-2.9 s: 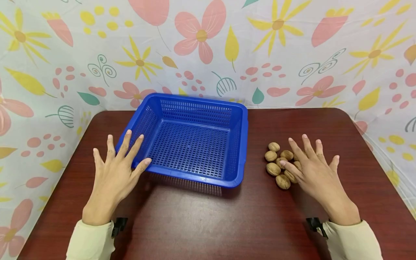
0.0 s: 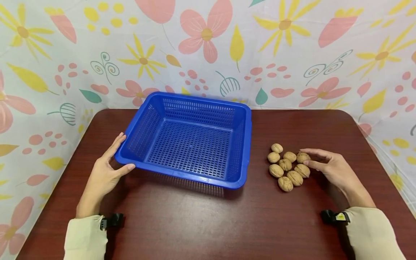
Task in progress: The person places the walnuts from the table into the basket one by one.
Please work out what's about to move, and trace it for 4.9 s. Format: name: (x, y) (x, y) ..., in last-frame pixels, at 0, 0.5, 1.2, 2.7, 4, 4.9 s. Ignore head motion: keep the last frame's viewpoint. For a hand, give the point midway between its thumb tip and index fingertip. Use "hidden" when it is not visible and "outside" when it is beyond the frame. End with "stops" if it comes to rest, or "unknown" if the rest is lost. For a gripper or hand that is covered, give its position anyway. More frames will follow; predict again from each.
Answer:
brown walnut: (303, 157) (300, 149) (225, 121) (154, 148) stops
right hand: (309, 156) (306, 146) (229, 121) (157, 147) (179, 127) (297, 144)

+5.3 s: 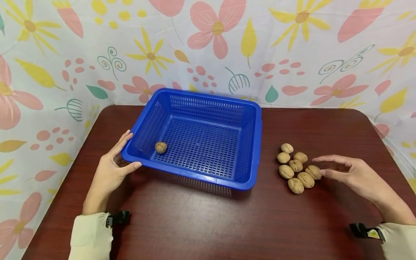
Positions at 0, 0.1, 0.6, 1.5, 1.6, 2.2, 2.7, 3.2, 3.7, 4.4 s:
brown walnut: (313, 172) (313, 172) (312, 172) (312, 147) (305, 140) (229, 115) (179, 115) (167, 124) (169, 132) (168, 134)
right hand: (323, 164) (323, 166) (317, 169) (316, 145) (309, 138) (233, 115) (184, 114) (171, 122) (172, 130) (170, 132)

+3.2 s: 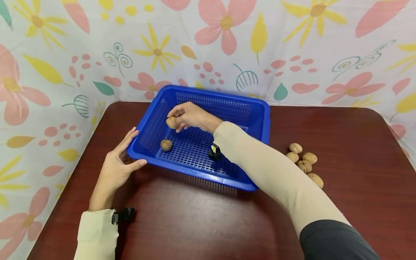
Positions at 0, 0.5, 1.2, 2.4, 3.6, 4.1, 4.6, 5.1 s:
brown walnut: (173, 122) (174, 130) (173, 132) stops
brown walnut: (310, 158) (310, 158) (310, 158) (310, 158) (310, 158) (310, 158) (311, 159) (317, 145)
right hand: (176, 119) (178, 128) (176, 129) (178, 126) (323, 150) (319, 157) (317, 158) (323, 144)

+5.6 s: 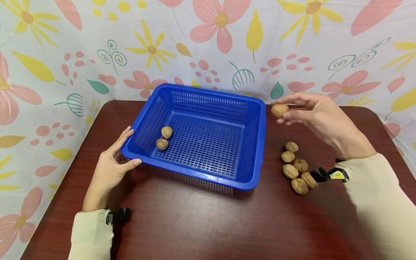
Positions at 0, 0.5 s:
brown walnut: (280, 110) (200, 97)
right hand: (283, 108) (203, 97)

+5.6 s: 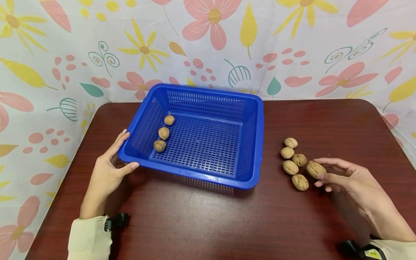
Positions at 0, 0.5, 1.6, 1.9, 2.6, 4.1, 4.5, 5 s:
brown walnut: (317, 170) (295, 138) (179, 116) (172, 120) (175, 144) (176, 148) stops
right hand: (322, 168) (301, 137) (183, 114) (177, 119) (179, 143) (181, 144) (196, 119) (268, 114)

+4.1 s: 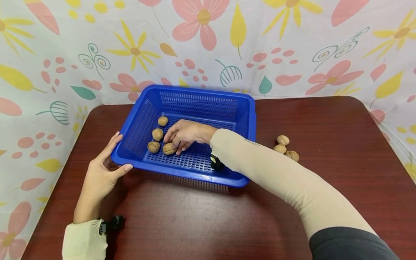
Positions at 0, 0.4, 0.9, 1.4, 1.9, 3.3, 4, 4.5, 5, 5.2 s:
pale walnut: (283, 140) (283, 140) (283, 140) (283, 140) (283, 140) (284, 122) (227, 104) (178, 106) (167, 113) (171, 119)
right hand: (175, 144) (189, 119) (259, 113) (292, 128) (289, 139) (289, 121) (231, 104) (182, 104) (172, 112) (175, 117)

